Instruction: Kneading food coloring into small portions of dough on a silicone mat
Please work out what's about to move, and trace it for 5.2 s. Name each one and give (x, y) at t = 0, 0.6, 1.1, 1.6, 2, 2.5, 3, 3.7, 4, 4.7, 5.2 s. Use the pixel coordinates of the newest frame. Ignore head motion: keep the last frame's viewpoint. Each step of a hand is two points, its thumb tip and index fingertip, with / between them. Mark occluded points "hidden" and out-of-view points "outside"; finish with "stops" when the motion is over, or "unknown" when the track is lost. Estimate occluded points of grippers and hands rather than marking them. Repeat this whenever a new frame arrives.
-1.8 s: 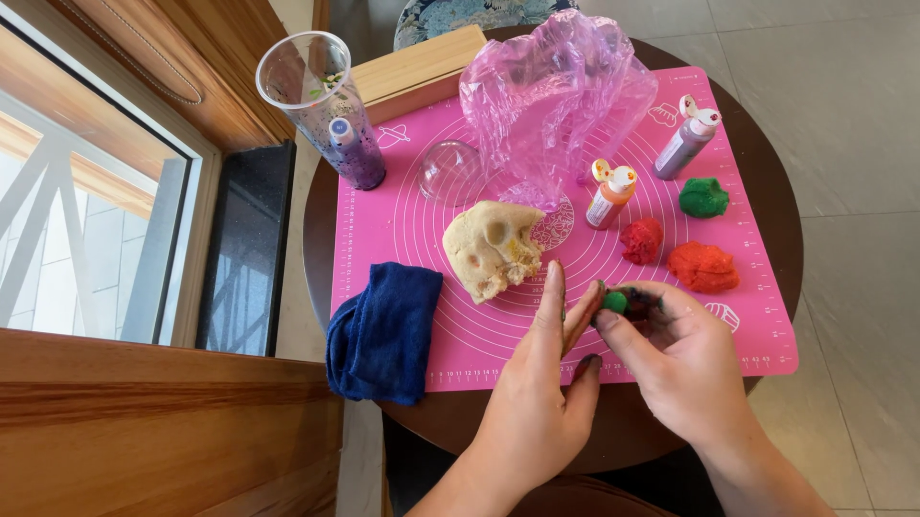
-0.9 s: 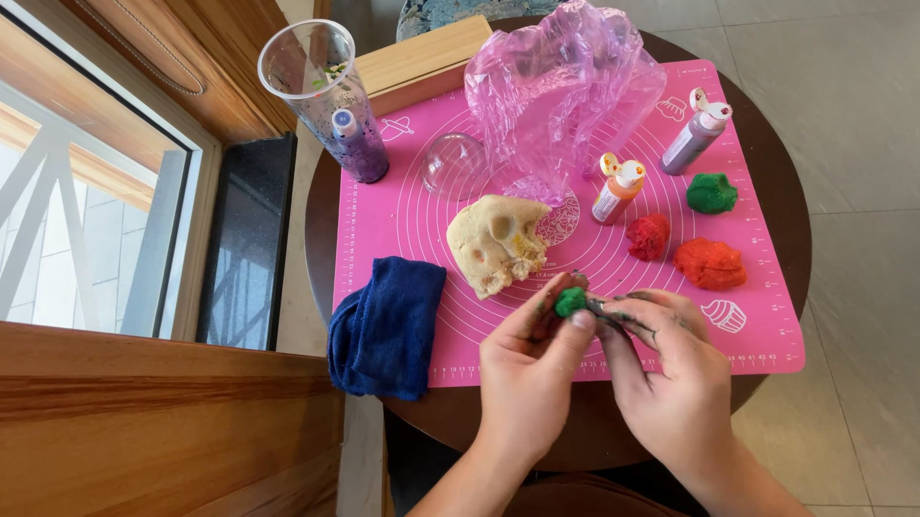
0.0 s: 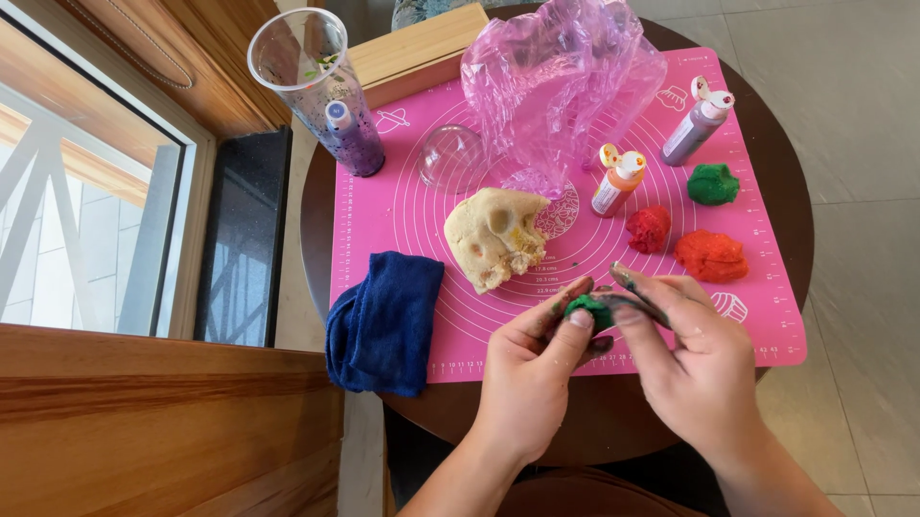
dark green dough piece: (585, 309) (602, 315) (595, 331) (613, 313) (602, 330) (583, 308) (596, 303) (605, 307) (593, 307) (616, 324) (612, 311)
left hand: (585, 317)/(589, 278) (583, 337)/(596, 287) (582, 324)/(589, 276) (609, 344)/(601, 282) (593, 331)/(599, 306) (583, 321)/(577, 285) (597, 329)/(593, 279) (575, 315)/(601, 281) (591, 324)/(594, 291) (606, 348)/(603, 303) (597, 343)/(606, 298)
right hand: (623, 311)/(621, 269) (605, 316)/(606, 301) (613, 345)/(638, 293) (637, 312)/(637, 295) (622, 354)/(619, 289) (625, 344)/(605, 292) (611, 319)/(617, 290) (614, 320)/(626, 300) (637, 324)/(635, 290) (641, 324)/(649, 297) (625, 323)/(629, 297)

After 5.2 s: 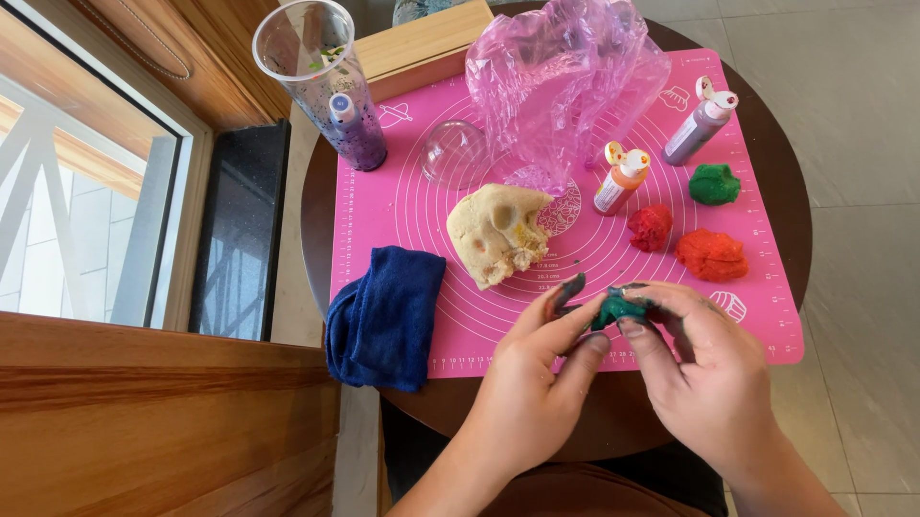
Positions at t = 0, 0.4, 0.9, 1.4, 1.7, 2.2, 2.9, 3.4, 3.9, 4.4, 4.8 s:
dark green dough piece: (617, 309) (586, 292) (624, 303) (611, 298) (624, 295) (592, 312) (594, 311) (604, 315) (576, 309) (611, 309) (646, 308)
left hand: (602, 340)/(612, 296) (594, 306)/(609, 284) (608, 326)/(630, 291) (607, 323)/(596, 291) (624, 344)/(557, 254) (593, 314)/(598, 292) (604, 329)/(602, 292) (595, 335)/(605, 283) (568, 303)/(577, 282) (604, 351)/(597, 267) (610, 340)/(595, 279)
right hand: (629, 320)/(633, 295) (632, 350)/(668, 256) (636, 307)/(647, 277) (633, 332)/(627, 289) (641, 296)/(649, 284) (629, 330)/(650, 286) (661, 344)/(646, 306) (633, 313)/(628, 309) (626, 332)/(644, 299) (639, 327)/(634, 289) (655, 316)/(664, 289)

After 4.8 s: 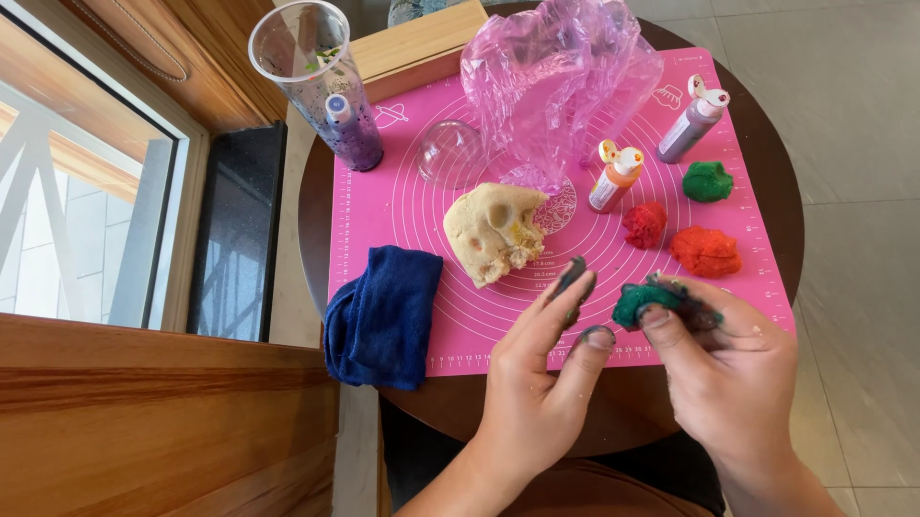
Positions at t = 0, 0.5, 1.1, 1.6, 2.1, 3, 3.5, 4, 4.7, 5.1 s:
dark green dough piece: (641, 303) (608, 316) (588, 308) (615, 314) (572, 308) (602, 308) (594, 308) (592, 303) (579, 300) (587, 309)
left hand: (605, 335)/(590, 275) (595, 330)/(597, 305) (578, 307)/(583, 288) (593, 334)/(613, 290) (568, 312)/(575, 296) (609, 340)/(614, 283) (583, 322)/(599, 287) (555, 303)/(590, 282) (586, 328)/(576, 272) (570, 317)/(572, 284)
right hand: (650, 311)/(659, 284) (627, 339)/(633, 315) (619, 338)/(660, 292) (615, 319)/(616, 300) (638, 326)/(637, 290) (632, 328)/(622, 276) (671, 318)/(656, 291) (656, 320)/(649, 299) (705, 304)/(659, 298) (681, 316)/(663, 317)

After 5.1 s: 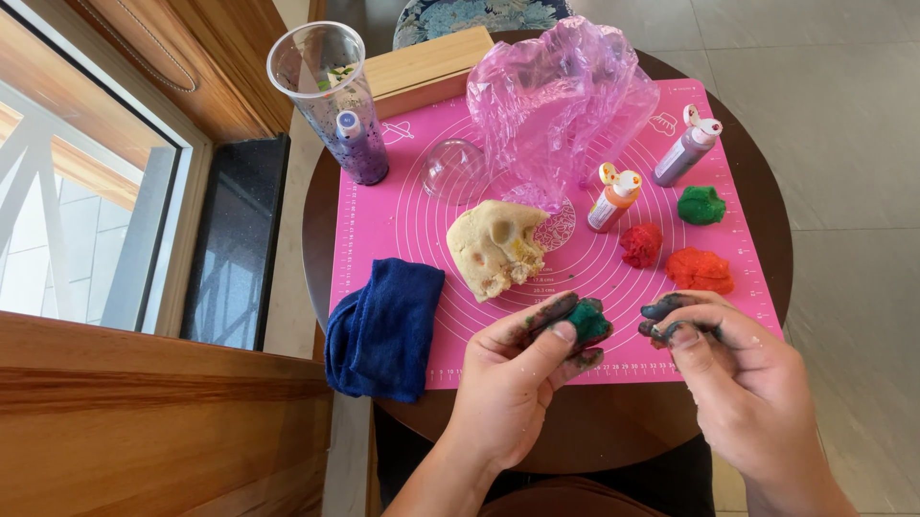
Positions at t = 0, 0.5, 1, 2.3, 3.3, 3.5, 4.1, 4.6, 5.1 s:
dark green dough piece: (586, 323) (599, 344) (573, 336) (560, 353) (567, 360) (560, 354) (516, 326) (441, 241) (466, 172)
pink plastic bag: (559, 106) (559, 106) (559, 106) (537, 97) (570, 41) (571, 42) (568, 54) (572, 36) (581, 67)
left hand: (570, 331)/(572, 299) (600, 368)/(598, 299) (558, 324)/(583, 302) (560, 355)/(574, 322) (558, 352)/(579, 323) (551, 345)/(570, 318) (483, 312)/(523, 281) (489, 260)/(457, 194) (534, 86)/(498, 72)
right hand: (677, 332)/(660, 333) (685, 328)/(662, 325) (697, 325)/(667, 322) (537, 93)/(543, 97) (617, 55)/(616, 64) (614, 71)/(616, 67) (589, 69)/(597, 76) (618, 33)/(628, 39) outside

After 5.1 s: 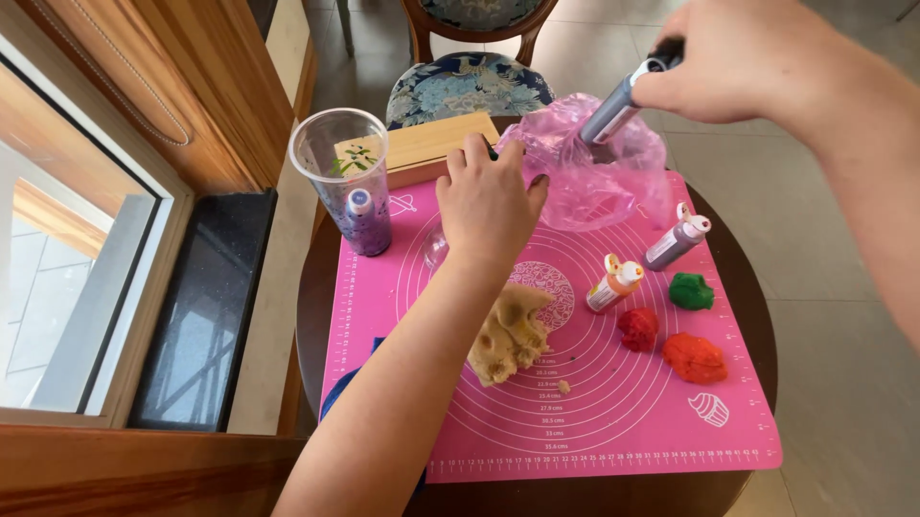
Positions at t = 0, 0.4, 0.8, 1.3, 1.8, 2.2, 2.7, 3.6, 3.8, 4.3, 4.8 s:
dark green dough piece: (501, 275) (524, 221) (587, 437) (606, 392) (666, 424) (645, 417) (658, 444) (665, 453) (654, 452) (618, 454) (658, 459)
pink plastic bag: (586, 164) (594, 183) stops
dark gray food coloring bottle: (622, 103) (694, 376) (669, 434) (665, 442) outside (698, 499) outside outside outside (731, 496) (723, 463)
left hand: (546, 180)/(512, 164) (569, 244)/(554, 180) (629, 459)/(626, 413) (651, 439)/(660, 401) (718, 503)/(733, 457) (687, 491)/(711, 457) outside/(735, 489) outside/(710, 500) (690, 513)/(699, 494) (593, 442)/(626, 396) (654, 480)/(646, 419)
right hand: (645, 93)/(674, 93) (715, 393)/(709, 353) (695, 448)/(656, 401) (628, 452)/(630, 410) outside outside/(642, 507) outside/(643, 509) outside outside outside/(724, 507) (721, 480)/(755, 448)

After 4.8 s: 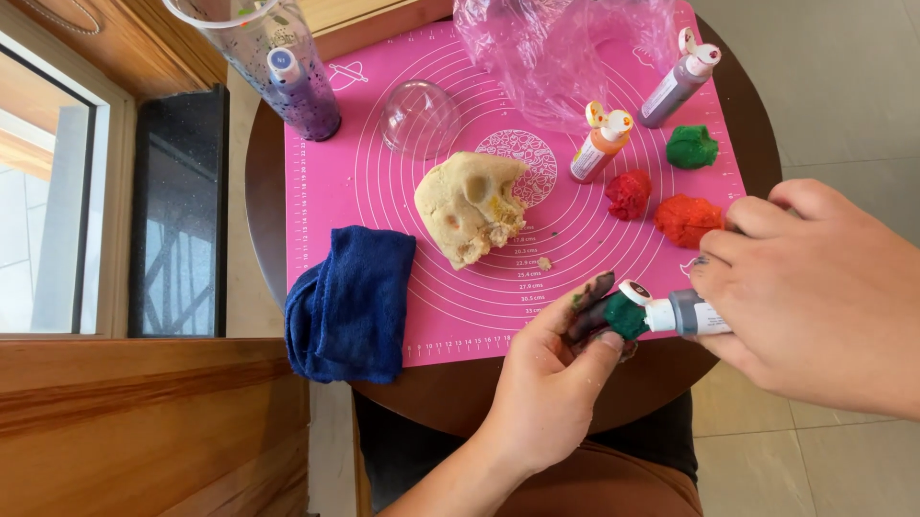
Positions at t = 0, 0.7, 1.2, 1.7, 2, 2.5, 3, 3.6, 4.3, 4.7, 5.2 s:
dark green dough piece: (625, 314) (632, 313) (595, 290) (577, 279) (587, 278) (593, 293) (598, 292) (588, 276) (601, 287) (597, 277) (641, 266)
dark gray food coloring bottle: (694, 313) (719, 306) (800, 48) (725, 19) (733, 18) stops
left hand: (619, 335)/(615, 277) (634, 340)/(627, 281) (605, 314)/(590, 262) (586, 296)/(570, 252) (594, 296)/(576, 254) (594, 309)/(578, 255) (611, 313)/(594, 269) (591, 294)/(585, 265) (570, 289)/(578, 244) (577, 293)/(569, 234) (603, 295)/(608, 258)
right hand: (693, 331)/(733, 297) (694, 345)/(711, 293) (758, 57)/(759, 46) (695, 71)/(710, 15) (759, 195)/(753, 165) (614, 314)/(604, 264) (625, 300)/(609, 276) (612, 287)/(608, 269) (631, 299)/(629, 256) (626, 299)/(610, 271) (667, 269)/(677, 244)

